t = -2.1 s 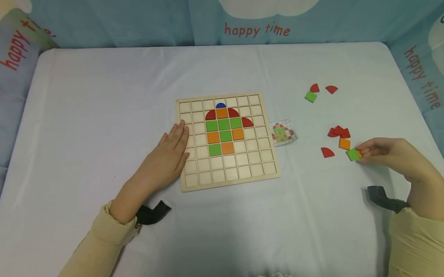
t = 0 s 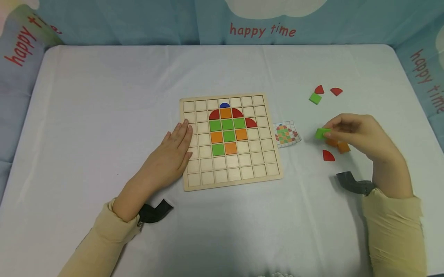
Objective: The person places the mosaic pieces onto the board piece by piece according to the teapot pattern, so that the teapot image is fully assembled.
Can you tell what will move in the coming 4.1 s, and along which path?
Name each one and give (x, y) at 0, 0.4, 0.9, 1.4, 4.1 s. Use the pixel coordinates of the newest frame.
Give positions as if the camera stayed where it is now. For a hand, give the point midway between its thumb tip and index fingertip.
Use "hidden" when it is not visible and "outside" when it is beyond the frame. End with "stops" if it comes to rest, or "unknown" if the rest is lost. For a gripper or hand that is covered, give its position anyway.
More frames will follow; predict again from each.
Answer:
green square tile: (322, 134) (299, 129) (258, 136) (246, 144) (243, 146)
right hand: (324, 133) (299, 128) (258, 135) (245, 143) (328, 134)

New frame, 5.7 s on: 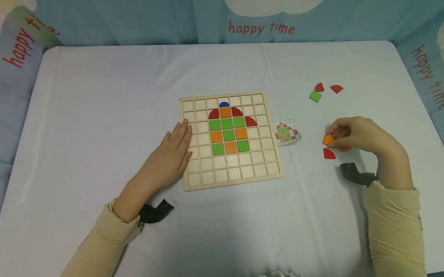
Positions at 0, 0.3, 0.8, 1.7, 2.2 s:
orange square tile: (328, 139) (328, 140) (328, 140) (322, 130) (298, 136)
right hand: (327, 141) (328, 141) (328, 142) (319, 134) (294, 139)

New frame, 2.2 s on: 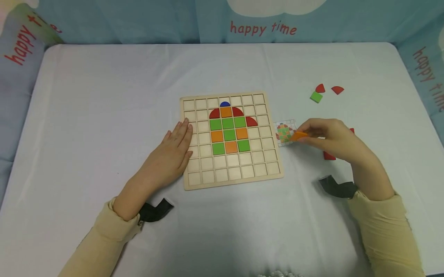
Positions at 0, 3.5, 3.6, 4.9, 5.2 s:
orange square tile: (299, 136) (219, 161) stops
right hand: (294, 140) (223, 161) (230, 158) (337, 138) (343, 137)

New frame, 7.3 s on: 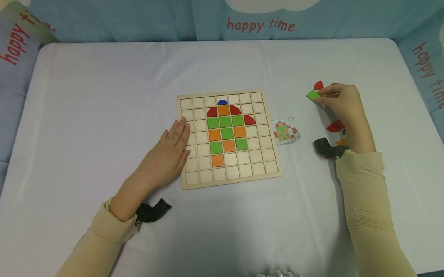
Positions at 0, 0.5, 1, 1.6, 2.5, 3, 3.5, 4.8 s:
green square tile: (314, 95) (312, 97) (313, 97) (305, 91) (257, 125) (238, 151) (235, 158) (231, 158)
right hand: (314, 95) (313, 97) (314, 95) (307, 89) (258, 122) (238, 148) (232, 157) (231, 157)

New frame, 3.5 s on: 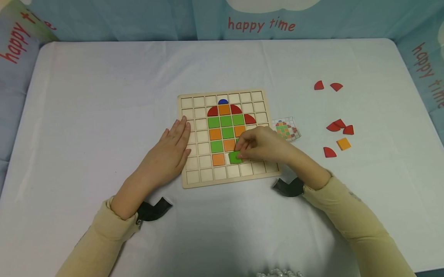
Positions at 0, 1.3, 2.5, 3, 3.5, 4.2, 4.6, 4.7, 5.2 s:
orange square tile: (344, 144) (344, 144) (344, 144) (344, 144) (343, 143) (341, 143) (340, 146) (341, 149) (328, 165)
right hand: (233, 156) (232, 156) (335, 148) (349, 145) (343, 143) (340, 143) (338, 149) (339, 152) (327, 167)

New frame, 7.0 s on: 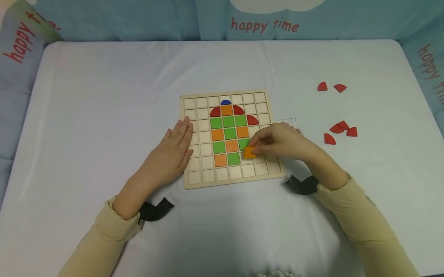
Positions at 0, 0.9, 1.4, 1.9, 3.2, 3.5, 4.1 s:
right hand: (248, 152) (245, 154) (246, 153) (248, 151) (310, 127) (324, 124) (340, 121)

